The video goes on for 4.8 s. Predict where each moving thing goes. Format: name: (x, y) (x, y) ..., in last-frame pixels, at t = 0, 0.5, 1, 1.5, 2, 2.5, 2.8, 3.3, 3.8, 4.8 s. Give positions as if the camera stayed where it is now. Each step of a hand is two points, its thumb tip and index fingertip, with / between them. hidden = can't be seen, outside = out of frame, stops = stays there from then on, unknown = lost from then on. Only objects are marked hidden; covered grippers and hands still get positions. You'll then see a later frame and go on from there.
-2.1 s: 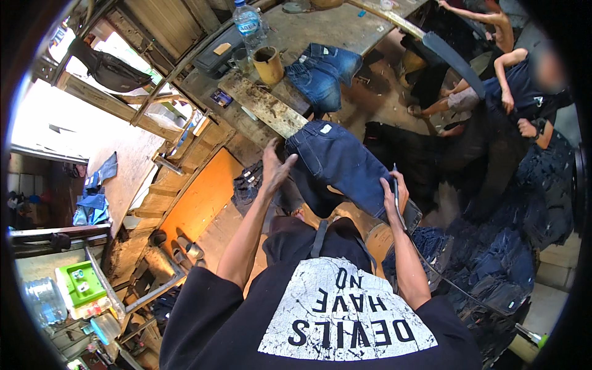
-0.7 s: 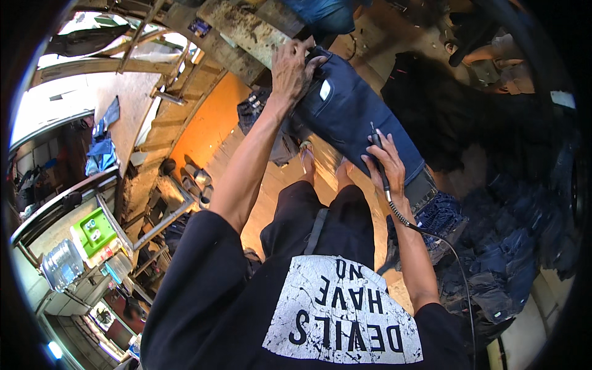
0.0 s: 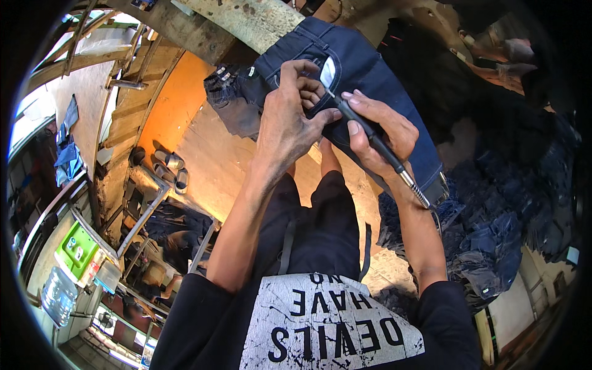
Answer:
black rotary grinder handpiece: (375, 139) (369, 142) (370, 142) (371, 137) (373, 133) (376, 129) (377, 127) (378, 123) (378, 119) (428, 160)
dark blue denim shorts: (356, 88) (348, 82) (354, 84) (354, 82) (356, 78) (356, 77) (357, 76) (357, 75) (358, 78) (339, 93)
left hand: (339, 115)/(314, 72) (326, 113)/(309, 66) (330, 113)/(309, 66) (333, 113)/(307, 64) (337, 113)/(305, 64) (338, 114)/(304, 64) (340, 115)/(303, 65) (340, 116)/(304, 69) (340, 117)/(332, 77) (380, 173)/(359, 139)
right hand: (356, 119)/(356, 101) (352, 128)/(350, 113) (352, 128)/(351, 111) (356, 125)/(354, 106) (359, 122)/(357, 102) (360, 116)/(361, 97) (360, 114)/(363, 95) (363, 111)/(366, 92) (360, 105)/(366, 87) (403, 145)/(418, 129)

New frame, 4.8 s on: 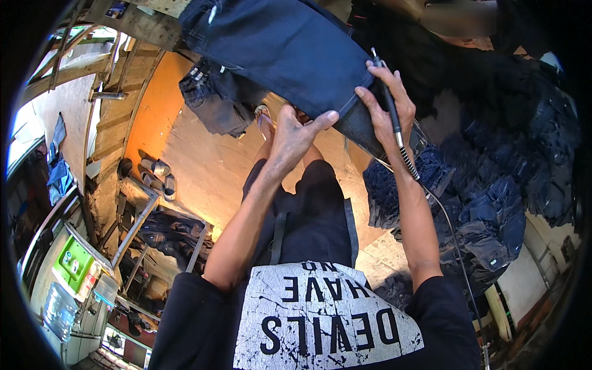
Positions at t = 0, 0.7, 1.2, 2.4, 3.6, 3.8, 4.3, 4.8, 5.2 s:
black rotary grinder handpiece: (388, 100) (373, 152) (370, 154) (377, 157) (372, 153) (375, 152) (379, 147) (383, 142) (387, 137)
dark blue denim shorts: (282, 51) (295, 76) (300, 80) (302, 86) (301, 79) stops
left hand: (338, 120)/(315, 97) (324, 126)/(313, 128) (325, 128)/(315, 125) (326, 134)/(315, 129) (311, 113)/(310, 107) stops
right hand: (358, 89)/(370, 69) (361, 143)/(357, 129) (359, 144)/(353, 131) (365, 146)/(360, 132) (362, 145)/(354, 130) (363, 143)/(356, 129) (367, 138)/(362, 124) (374, 132)/(369, 117) (378, 129)/(374, 111)

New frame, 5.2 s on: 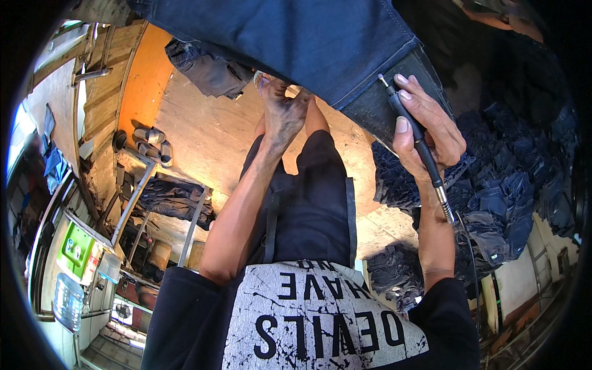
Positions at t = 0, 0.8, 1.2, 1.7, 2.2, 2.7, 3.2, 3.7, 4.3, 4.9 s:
black rotary grinder handpiece: (414, 131) (423, 122) (427, 119) (415, 133) (401, 144) (398, 147) (469, 143) (412, 62) (458, 210) (375, 210)
dark blue denim shorts: (296, 37) (295, 35) (295, 37) (297, 39) (293, 39) (293, 33) outside outside (414, 130) (281, 101)
left hand: (313, 84)/(308, 72) (309, 80)/(306, 73) (311, 80)/(308, 73) (314, 78)/(310, 72) (315, 79)/(309, 70) (306, 78)/(306, 77) (211, 53)/(169, 37) outside (410, 93)/(403, 36) (288, 98)/(283, 94)
right hand: (402, 116)/(401, 92) (413, 103)/(416, 80) (415, 99)/(420, 75) (403, 114)/(401, 91) (386, 129)/(380, 109) (384, 130)/(379, 109) (473, 101)/(462, 73) (409, 34)/(421, 21) (469, 196)/(473, 191) (367, 187)/(379, 184)

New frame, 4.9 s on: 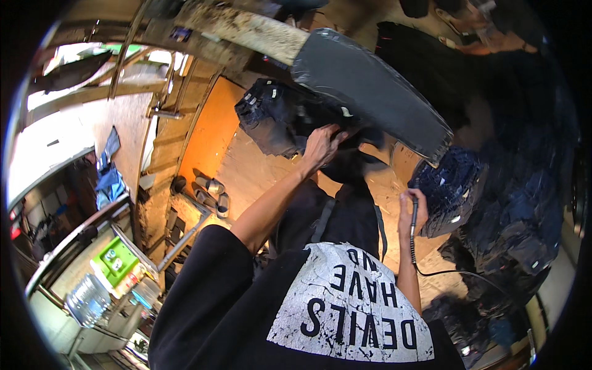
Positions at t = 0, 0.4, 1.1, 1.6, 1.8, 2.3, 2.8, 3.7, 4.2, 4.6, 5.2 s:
black rotary grinder handpiece: (413, 213) (419, 222) (412, 231) (459, 210) (464, 215) (437, 189) (399, 137) (397, 105) (398, 108) (389, 112) (384, 111)
dark blue denim shorts: (338, 143) (243, 126) (279, 93) stops
dark blue denim shorts: (449, 190) (449, 190) (449, 190) (455, 190) (460, 190) (449, 168) (376, 108) (362, 97) (372, 93) (373, 86) (374, 87)
left hand: (344, 138)/(340, 136) (278, 142)/(276, 139) (274, 164)/(272, 152) (324, 155)/(326, 145) (420, 174)/(426, 160) (437, 114)/(452, 122) (335, 47)/(361, 36) (352, 101)/(354, 75) (359, 98)/(344, 67) (359, 96)/(345, 64) (355, 95)/(343, 62)
right hand: (405, 196)/(413, 191) (407, 200)/(414, 196) (406, 210)/(413, 208) (458, 196)/(470, 201) (463, 206)/(474, 205) (435, 179)/(447, 177) (385, 122)/(400, 114) (383, 97)/(388, 86) (388, 101)/(390, 85) (381, 108)/(376, 90) (377, 107)/(372, 91)

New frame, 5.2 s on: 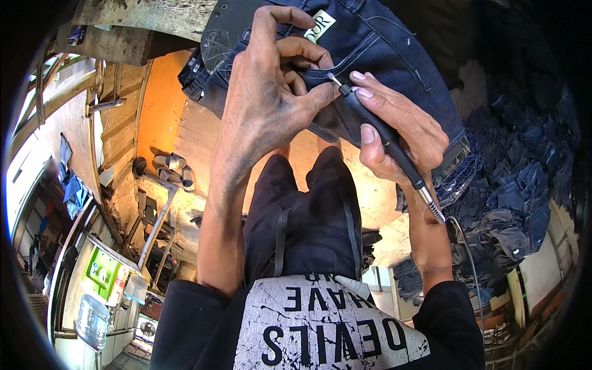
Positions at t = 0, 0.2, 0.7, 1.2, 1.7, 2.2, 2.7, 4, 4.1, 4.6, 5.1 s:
black rotary grinder handpiece: (382, 132) (383, 132) (388, 134) (389, 133) (397, 129) (401, 126) (404, 121) (415, 113) (417, 119) (428, 98) (431, 80)
dark blue denim shorts: (361, 63) (362, 63) (366, 65) (368, 64) (368, 63) (367, 64) (368, 65) (363, 67) (362, 68) (246, 43) (251, 57)
left hand: (327, 87)/(303, 24) (330, 89)/(302, 25) (335, 88)/(304, 24) (336, 86)/(303, 22) (333, 86)/(301, 23) (333, 87)/(304, 24) (333, 87)/(309, 22) (324, 89)/(320, 29) (332, 88)/(317, 32) outside (341, 108)/(313, 113)
right hand: (367, 119)/(362, 89) (368, 119)/(363, 89) (372, 120)/(369, 90) (376, 120)/(371, 90) (381, 118)/(380, 85) (387, 114)/(387, 79) (389, 111)/(391, 78) (400, 99)/(405, 69) (409, 104)/(410, 71) (385, 72)/(422, 51) (385, 66)/(411, 44)

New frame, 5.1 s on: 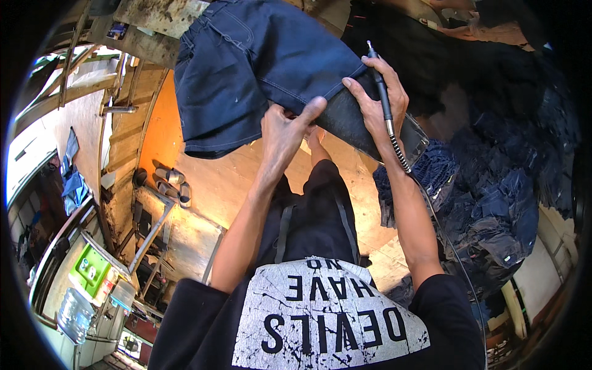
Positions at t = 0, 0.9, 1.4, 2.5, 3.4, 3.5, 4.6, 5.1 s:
black rotary grinder handpiece: (381, 85) (350, 149) (353, 148) (355, 145) (364, 154) (363, 150) (367, 146) (371, 142)
dark blue denim shorts: (259, 74) (270, 88) (271, 92) (272, 91) (286, 87) stops
left hand: (320, 112)/(301, 120) (310, 120)/(310, 118) (311, 121)/(311, 118) (312, 124)/(309, 118) (311, 131)/(303, 130) (312, 128)/(305, 127) stops
right hand: (347, 79)/(365, 62) (338, 137)/(336, 124) (339, 136)/(336, 122) (343, 134)/(341, 118) (351, 145)/(347, 131) (350, 143)/(346, 129) (353, 136)/(350, 122) (359, 132)/(356, 115)

